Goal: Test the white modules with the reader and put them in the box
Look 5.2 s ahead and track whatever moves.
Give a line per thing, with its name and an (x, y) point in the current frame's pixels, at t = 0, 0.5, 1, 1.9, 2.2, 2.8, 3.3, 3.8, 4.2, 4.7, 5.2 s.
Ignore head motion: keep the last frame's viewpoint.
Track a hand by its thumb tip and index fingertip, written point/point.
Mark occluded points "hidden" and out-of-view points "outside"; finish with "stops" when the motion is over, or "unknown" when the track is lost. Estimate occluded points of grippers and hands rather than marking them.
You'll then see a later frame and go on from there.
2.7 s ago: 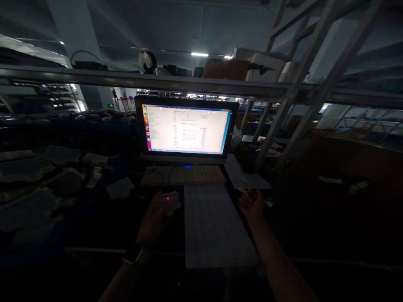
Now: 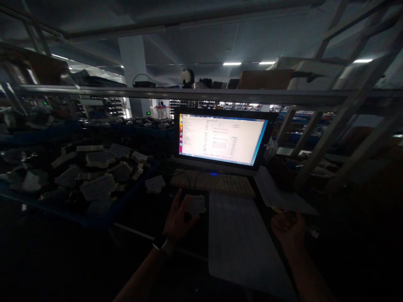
reader with blue cable: hidden hidden (158, 192) (175, 202) (169, 209) (181, 194) (189, 194) (188, 196) stops
yellow marker pen: (292, 219) (290, 219) (289, 217) (290, 219) (290, 219) (291, 220) (292, 219) (299, 222) (330, 236) (323, 240) (327, 240)
left hand: (193, 214)/(188, 197) (166, 197)/(169, 191) (161, 191)/(161, 188) (176, 200)/(171, 192) (169, 208)/(162, 192) (185, 201)/(179, 190) (191, 197)/(189, 192) (190, 200)/(188, 195) (189, 203)/(186, 197) stops
right hand: (294, 211)/(289, 216) (292, 210)/(288, 215) (290, 210)/(288, 216) (292, 211)/(291, 218) (294, 210)/(290, 216) (294, 212)/(291, 217) (295, 210)/(289, 215) (285, 205)/(287, 209) (311, 232)/(318, 222) (311, 236)/(309, 225) (313, 235)/(312, 222)

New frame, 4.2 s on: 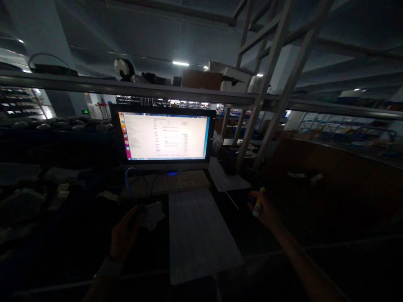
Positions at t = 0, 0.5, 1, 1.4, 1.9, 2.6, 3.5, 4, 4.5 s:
reader with blue cable: (140, 211) (142, 210) (143, 210) (144, 211) (144, 211) (138, 210) (120, 209) stops
left hand: (144, 216)/(140, 210) (145, 216)/(141, 210) (143, 216)/(141, 210) (142, 215)/(142, 209) (143, 216)/(143, 209) (137, 214)/(135, 209) (126, 210)/(119, 209) stops

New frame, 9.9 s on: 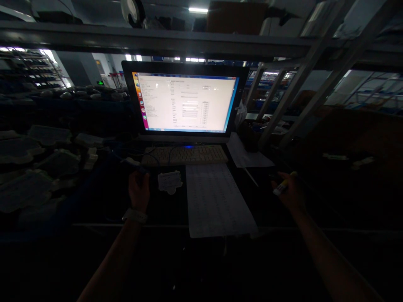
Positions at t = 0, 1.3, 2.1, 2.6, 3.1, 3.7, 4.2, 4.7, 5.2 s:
yellow marker pen: (285, 185) (285, 184) (225, 235) (227, 240) (229, 243) (227, 239) (224, 238) (223, 236) (239, 219)
right hand: (272, 182)/(277, 174) (273, 181)/(278, 174) (224, 230)/(209, 224) (223, 233)/(211, 230) (224, 237)/(211, 232) (223, 234)/(211, 229) (219, 235)/(207, 229) (218, 231)/(207, 226) (230, 224)/(225, 204)

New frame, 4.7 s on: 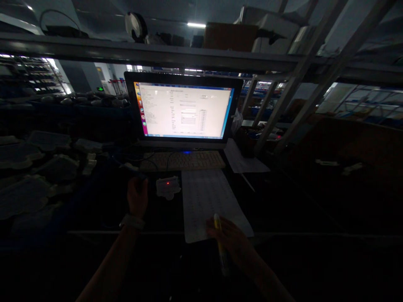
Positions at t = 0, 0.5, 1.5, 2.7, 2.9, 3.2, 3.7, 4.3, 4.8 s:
yellow marker pen: (221, 242) (236, 224) (224, 186) stops
right hand: (216, 238)/(205, 232) (227, 230)/(222, 209) (221, 194)/(216, 184) (215, 193)/(215, 185) stops

